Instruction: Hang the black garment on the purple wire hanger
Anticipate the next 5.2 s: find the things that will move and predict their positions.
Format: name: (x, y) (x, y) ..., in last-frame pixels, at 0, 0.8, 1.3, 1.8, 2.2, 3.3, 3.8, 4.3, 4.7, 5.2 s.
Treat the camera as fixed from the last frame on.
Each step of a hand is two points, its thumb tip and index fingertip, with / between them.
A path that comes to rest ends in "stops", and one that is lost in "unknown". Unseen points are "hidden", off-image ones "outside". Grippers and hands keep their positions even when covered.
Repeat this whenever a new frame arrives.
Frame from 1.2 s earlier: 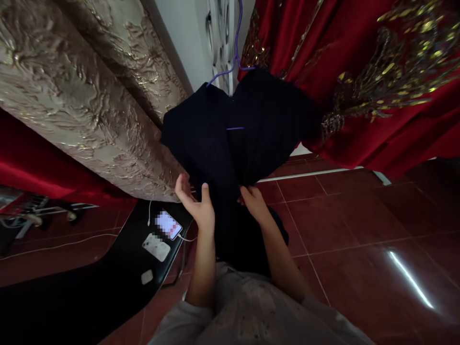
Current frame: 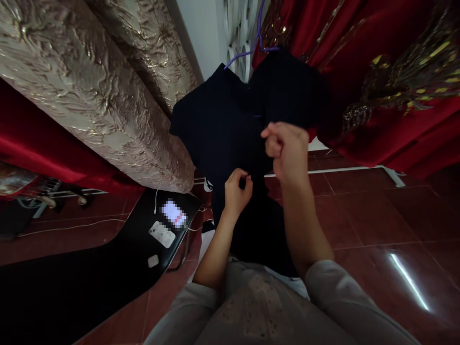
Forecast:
black garment: (237, 153) (243, 170) (244, 168) (245, 212) (241, 194) (239, 178) (258, 154) (256, 151) (269, 136) (242, 203)
purple wire hanger: (255, 53) (255, 53) (255, 53) (255, 53) (255, 53) (266, 69) (256, 40) (255, 45) outside (207, 136)
left hand: (249, 177)/(250, 179) (237, 83)/(243, 84) (209, 139)/(211, 142) (257, 147)/(263, 146) (206, 160)/(210, 152) (216, 90)/(214, 84) (210, 80)/(204, 66) (196, 94)/(196, 90) (206, 88)/(200, 65) (214, 152)/(223, 146)
right hand: (267, 124)/(263, 136) (254, 119)/(251, 131) (256, 152)/(251, 161) (244, 157)/(243, 156) (256, 130)/(258, 128) (274, 125)/(273, 117) unknown

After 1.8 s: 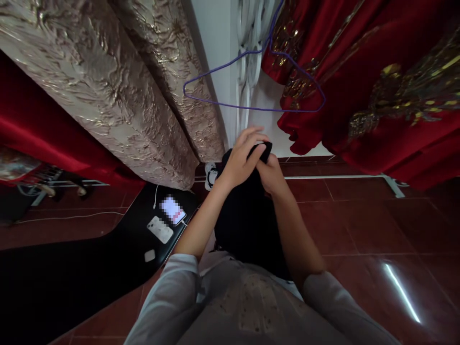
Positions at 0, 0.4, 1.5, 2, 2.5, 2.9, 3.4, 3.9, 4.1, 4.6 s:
black garment: (246, 211) (243, 194) (242, 177) (263, 155) (261, 152) (277, 137) (245, 202) (250, 176) (247, 148) (248, 158)
purple wire hanger: (259, 75) (259, 75) (280, 70) (273, 39) (271, 44) outside (214, 133) (216, 101) outside (254, 60)
left hand: (263, 147)/(269, 147) (210, 157)/(214, 150) (227, 88)/(225, 81) (221, 76)/(217, 62) (206, 89)/(206, 86) (218, 84)/(213, 61) (221, 149)/(229, 144) (196, 93)/(183, 76) (206, 116)/(202, 90) (229, 155)/(234, 151)
right hand: (249, 156)/(248, 155) (262, 131)/(264, 128) (281, 127)/(281, 119) unknown

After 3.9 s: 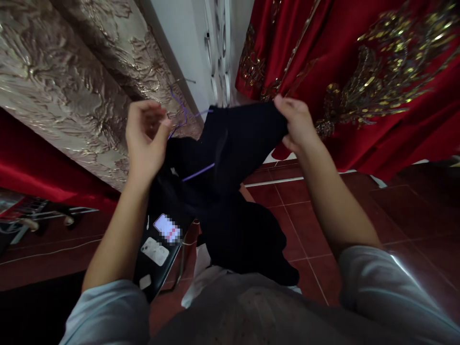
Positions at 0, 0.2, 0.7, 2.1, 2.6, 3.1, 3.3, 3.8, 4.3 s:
black garment: (234, 187) (229, 162) (230, 171) (234, 169) (229, 172) (230, 193) (234, 189) (235, 219) (226, 207)
purple wire hanger: (188, 129) (195, 56) (211, 100) stops
left hand: (172, 123)/(160, 110) (183, 141)/(177, 120) (212, 170)/(216, 166) (233, 185)/(234, 186) (227, 122)/(225, 122) (182, 150)/(186, 155) (196, 158)/(196, 161) (224, 172)/(230, 169) (183, 182)/(183, 184)
right hand: (275, 95)/(270, 112) (302, 45)/(292, 71) (302, 126)/(310, 126) (231, 121)/(227, 143) (227, 110)/(228, 134) (218, 167)/(219, 179) (246, 175)/(247, 184) (226, 172)/(230, 177) (232, 136)/(224, 133)

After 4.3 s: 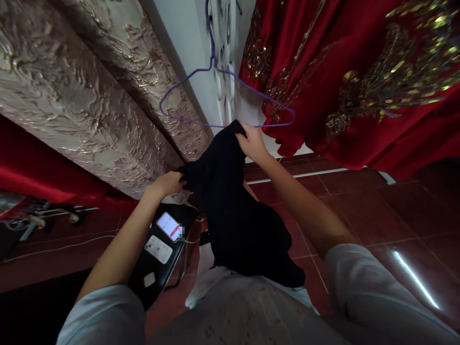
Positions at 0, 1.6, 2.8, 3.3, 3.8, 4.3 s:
black garment: (230, 206) (243, 164) (235, 185) (235, 182) (233, 171) (237, 165)
purple wire hanger: (219, 91) (222, 69) (261, 78) (232, 72) (239, 78) (239, 78)
left hand: (185, 181)/(184, 182) (183, 100)/(181, 97) (191, 150)/(203, 151) (203, 163)/(195, 156) (204, 184)/(183, 176) (243, 190)/(247, 186)
right hand: (236, 132)/(227, 129) (312, 96)/(278, 106) (267, 138)/(288, 96) (270, 136)/(276, 83) (243, 179)/(242, 188) (243, 185)/(242, 197)

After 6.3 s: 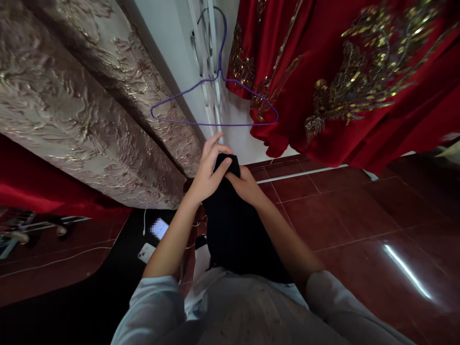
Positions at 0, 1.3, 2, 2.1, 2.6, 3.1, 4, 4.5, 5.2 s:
black garment: (236, 220) (229, 198) (242, 171) (242, 170) (245, 166) (244, 157) (229, 178) (225, 176) (228, 159)
purple wire hanger: (217, 98) (234, 99) (223, 79) (222, 80) (221, 80) (241, 20) (183, 85) (191, 56) (204, 84)
left hand: (230, 161)/(233, 156) (192, 120)/(187, 114) (189, 117)/(189, 107) (189, 117)/(191, 107) (188, 120)/(185, 115) (195, 70)/(190, 59) (143, 120)/(136, 106) (202, 163)/(193, 157) (225, 178)/(222, 179)
right hand: (221, 171)/(219, 175) (246, 147)/(233, 139) unknown

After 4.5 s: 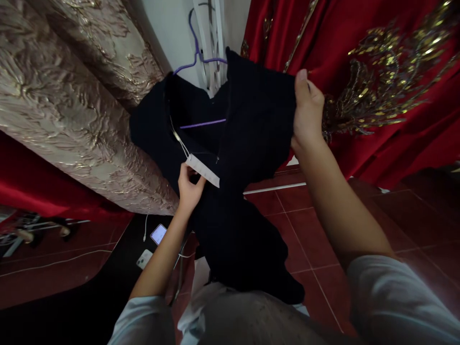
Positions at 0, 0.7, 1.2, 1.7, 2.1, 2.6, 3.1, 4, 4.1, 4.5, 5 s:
black garment: (229, 187) (232, 170) (231, 179) (228, 176) (233, 186) (224, 187) (227, 201) (227, 218) (226, 214) (229, 210) (229, 208)
purple wire hanger: (200, 75) (211, 100) (211, 100) (211, 100) (211, 100) (211, 100) (211, 100) (211, 100) (211, 100) (211, 100) (224, 119)
left hand: (206, 172)/(198, 166) (229, 189)/(225, 190) (236, 201)/(236, 196) (233, 197)/(228, 194) (224, 153)/(214, 137) (205, 133)/(205, 135) (167, 153)/(167, 159) (202, 189)/(200, 187) (198, 179)/(198, 183) (186, 201)/(177, 195) (182, 151)/(184, 142)
right hand: (301, 67)/(295, 101) (233, 181)/(240, 185) (240, 195)/(239, 212) (231, 178)/(229, 187) (221, 105)/(222, 129) (206, 134)/(211, 148) (211, 172)/(217, 183) (210, 153)/(209, 145) (207, 145)/(204, 134) (233, 142)/(236, 146) (241, 145)/(242, 143)

